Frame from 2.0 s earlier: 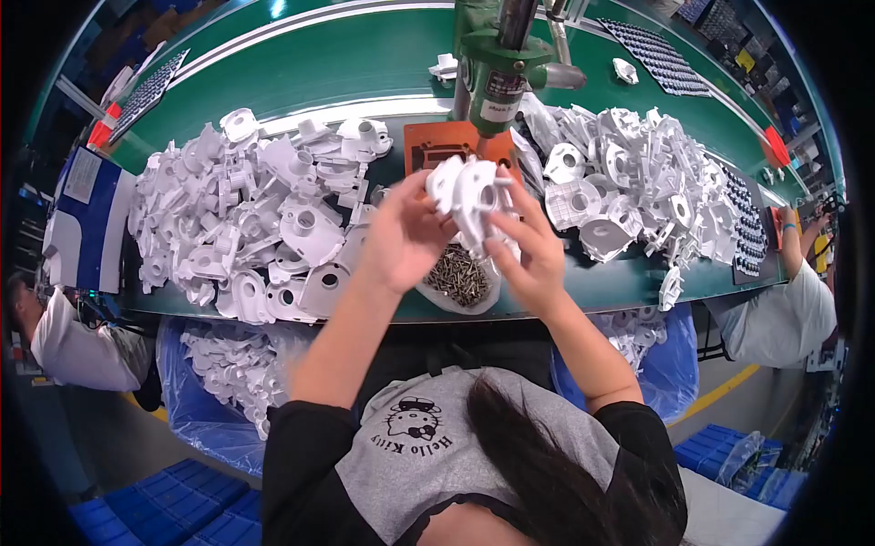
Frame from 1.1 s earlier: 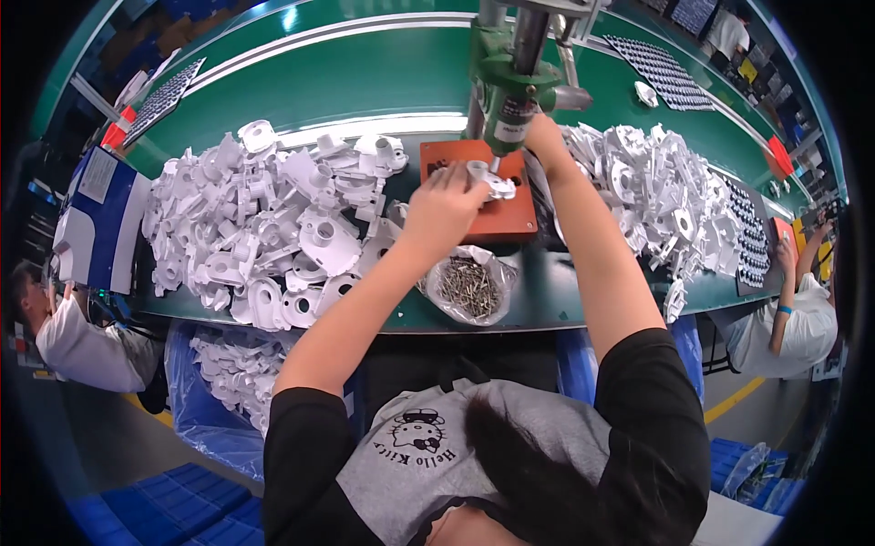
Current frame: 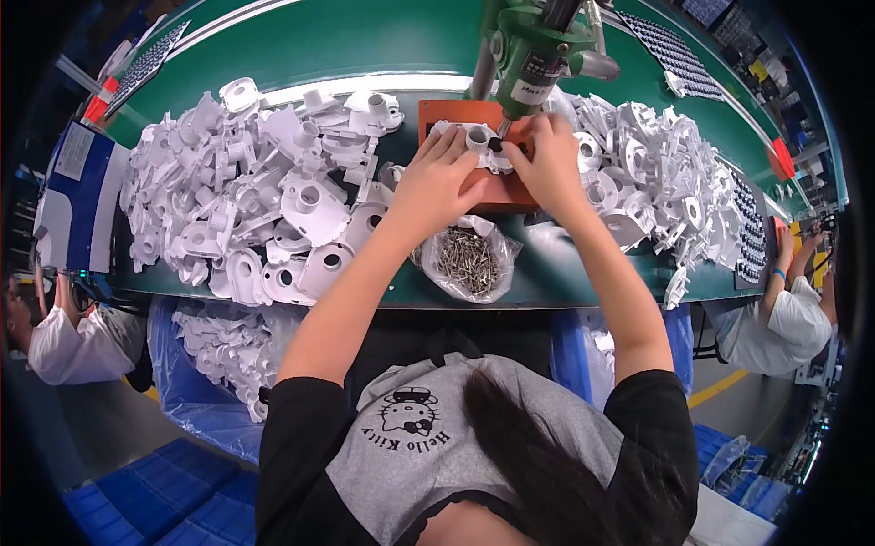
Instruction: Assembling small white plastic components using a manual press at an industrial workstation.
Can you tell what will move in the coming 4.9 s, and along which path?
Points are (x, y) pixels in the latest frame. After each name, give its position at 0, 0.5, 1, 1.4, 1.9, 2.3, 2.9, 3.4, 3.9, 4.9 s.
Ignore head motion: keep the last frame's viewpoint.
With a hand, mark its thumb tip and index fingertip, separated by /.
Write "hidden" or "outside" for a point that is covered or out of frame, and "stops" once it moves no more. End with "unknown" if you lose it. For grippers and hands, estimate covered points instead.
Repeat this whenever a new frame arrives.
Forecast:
white plastic housing: (473, 145) (474, 146) (476, 146) (473, 146) (474, 146) (456, 139) (482, 146) (469, 143) (406, 42) (471, 25)
white plastic housing: hidden hidden hidden hidden hidden hidden hidden hidden (665, 161) (508, 184)
press lever with red knob: (596, 27) (596, 27) hidden hidden hidden outside (709, 75) (616, 45) (596, 25) (596, 25)
left hand: (480, 180)/(469, 156) (483, 181)/(468, 154) (484, 179)/(469, 152) (482, 180)/(467, 154) (482, 181)/(473, 157) (470, 175)/(460, 147) (490, 179)/(478, 155) (465, 155)/(450, 116) (409, 52)/(396, 34) (464, 150)/(488, 132)
right hand: (511, 146)/(522, 124) (492, 248)/(489, 238) (521, 166)/(524, 165) (512, 138)/(510, 139) (507, 142)/(504, 137) (533, 51)/(517, 46) unknown

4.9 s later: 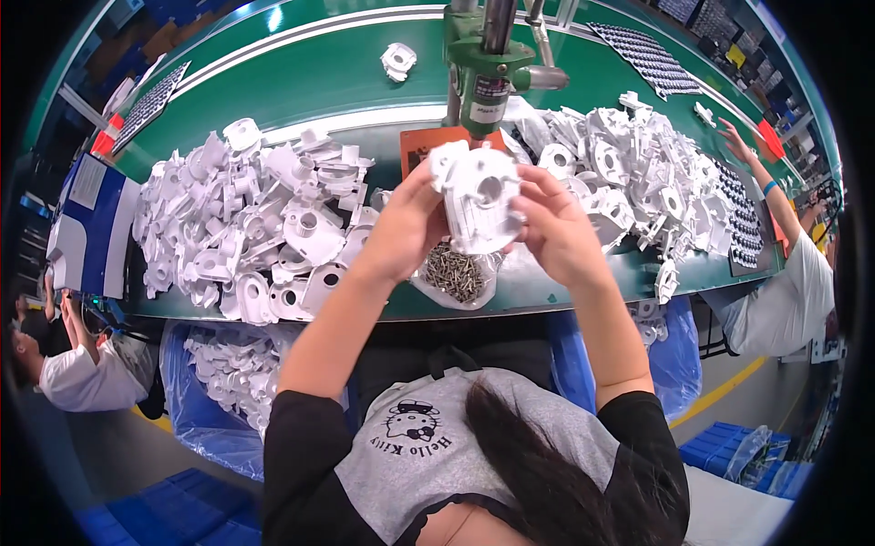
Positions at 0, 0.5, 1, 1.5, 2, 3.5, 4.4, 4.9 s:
white plastic housing: (477, 195) (447, 201) (450, 162) stops
left hand: (435, 169)/(458, 152) (408, 187)/(434, 176) (437, 182)/(444, 172) (453, 196)/(453, 183) stops
right hand: (516, 197)/(506, 169) (476, 214)/(470, 221) (519, 118)/(516, 116) (508, 109)/(508, 109) (482, 172)/(482, 162) (481, 170)/(478, 158) (459, 277)/(454, 271) (470, 259)/(473, 253)

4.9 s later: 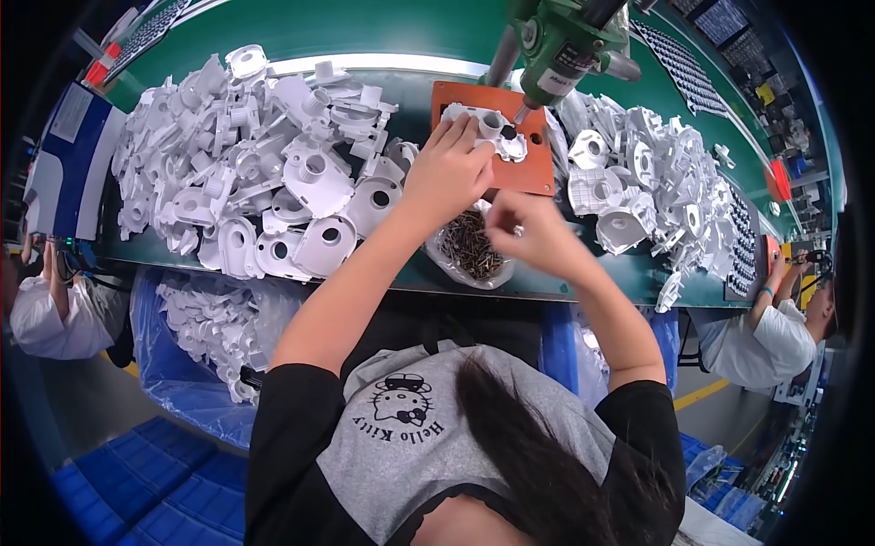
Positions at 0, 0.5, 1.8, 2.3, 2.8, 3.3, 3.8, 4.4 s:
white plastic housing: (488, 131) hidden (479, 118) (569, 144) (525, 130) (463, 42) (512, 31) (512, 31)
white plastic housing: hidden hidden hidden hidden hidden (638, 206) (636, 209) (489, 167)
white plastic half shell: hidden hidden hidden hidden hidden (405, 175) (407, 180) (447, 186)
press lever with red knob: (625, 26) (625, 26) (625, 26) (734, 89) (739, 114) (623, 31) stops
right hand: (492, 233)/(496, 228) (536, 125)/(530, 114) (650, 104)/(640, 88) unknown

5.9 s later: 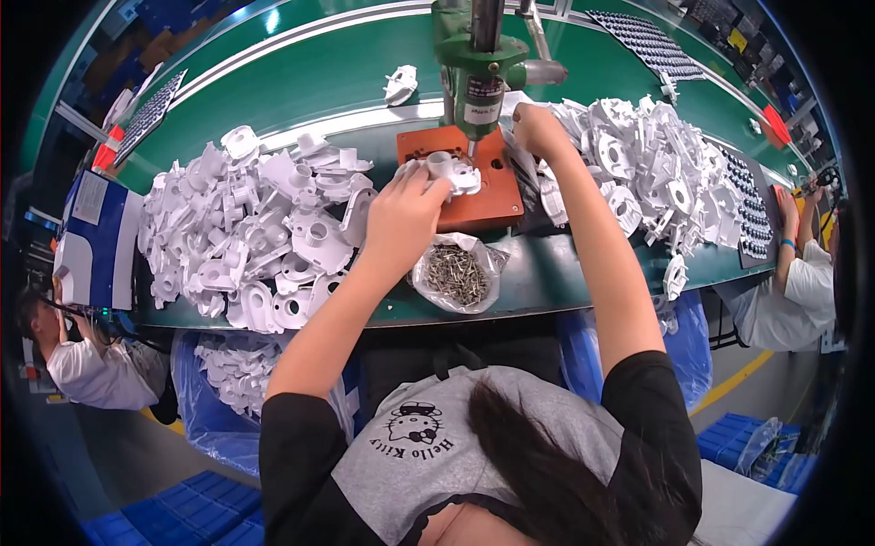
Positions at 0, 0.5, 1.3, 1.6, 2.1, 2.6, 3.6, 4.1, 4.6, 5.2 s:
left hand: (434, 196)/(436, 186) (446, 189)/(441, 181) (456, 200)/(445, 188) (456, 200)/(447, 187) (457, 201)/(447, 188) (456, 200)/(445, 188) (456, 198)/(446, 187) (472, 203)/(448, 186) (470, 204)/(446, 185) (463, 200)/(449, 183)
right hand: (519, 123)/(519, 118) (504, 117)/(501, 108) (477, 171)/(476, 164) (476, 183)/(477, 172) (449, 282)/(449, 274) (455, 266)/(458, 253) (474, 225)/(466, 220) (475, 190)/(463, 180) (495, 165)/(490, 156) (474, 156)/(484, 153)

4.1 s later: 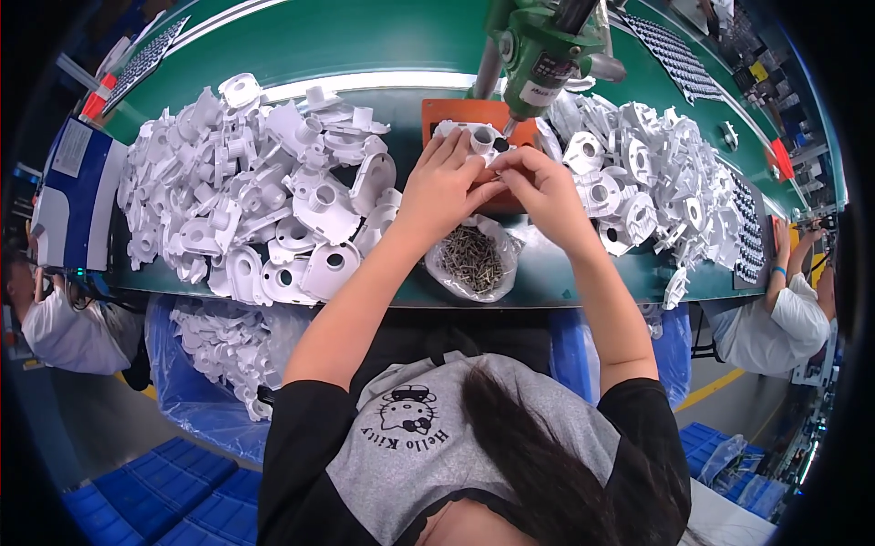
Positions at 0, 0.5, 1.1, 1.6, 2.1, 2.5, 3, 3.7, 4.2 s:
white plastic housing: (477, 143) (480, 145) (480, 145) (476, 143) (484, 142) (484, 145) (489, 147) (389, 60) (389, 60)
white plastic housing: hidden hidden hidden hidden hidden hidden hidden (385, 231) (395, 196)
white plastic cover plate: hidden hidden hidden hidden hidden hidden (593, 195) (588, 195) (601, 178)
press lever with red knob: (604, 27) (604, 27) (604, 27) (604, 27) (635, 9) (696, 125) (626, 24) (604, 28) (604, 28)
left hand: (499, 184)/(474, 162) (497, 185)/(472, 161) (489, 179)/(476, 159) (489, 181)/(477, 159) (492, 179)/(483, 163) (490, 181)/(478, 166) (482, 162)/(468, 117) (427, 147)/(404, 117) (379, 218)/(382, 188)
right hand: (507, 172)/(495, 158) (528, 149)/(523, 138) (505, 136)/(515, 134) (507, 173)/(503, 146) outside (823, 237)/(810, 210) outside (596, 225)/(587, 180) (604, 204)/(613, 159)

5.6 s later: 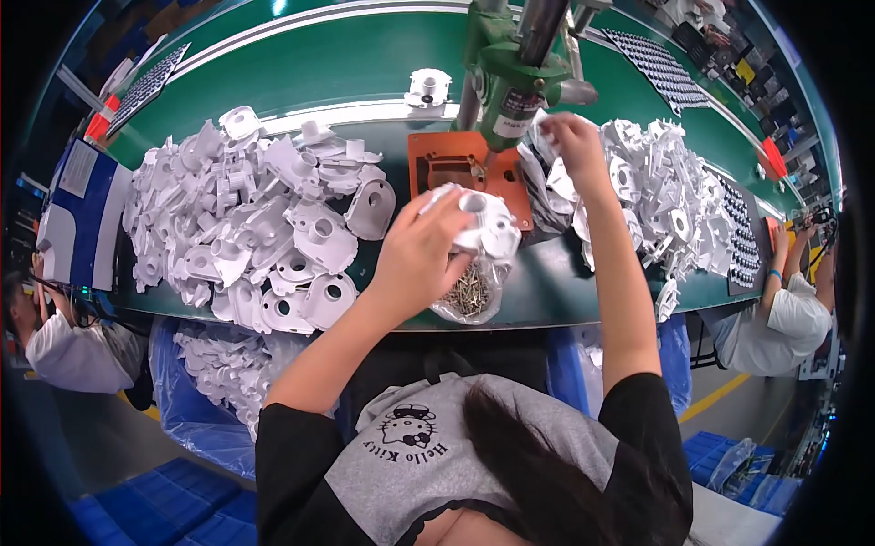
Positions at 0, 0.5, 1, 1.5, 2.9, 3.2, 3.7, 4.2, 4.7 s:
white plastic housing: (477, 222) (473, 179) stops
small black plastic insert: hidden hidden hidden (502, 164) (486, 176) stops
left hand: (465, 253)/(465, 216) (469, 203)/(467, 185) (464, 201)/(459, 188) (473, 213)/(466, 189) (480, 213)/(466, 189) (480, 212)/(468, 187) (479, 213)/(467, 184) (481, 214)/(468, 188) (482, 216)/(472, 190)
right hand: (555, 123)/(540, 124) (493, 65)/(476, 65) (502, 118)/(501, 111) (514, 161)/(505, 152) (465, 289)/(459, 280) (463, 288)/(457, 281) (511, 177)/(511, 177) (503, 166)/(497, 166) (502, 172)/(502, 166)

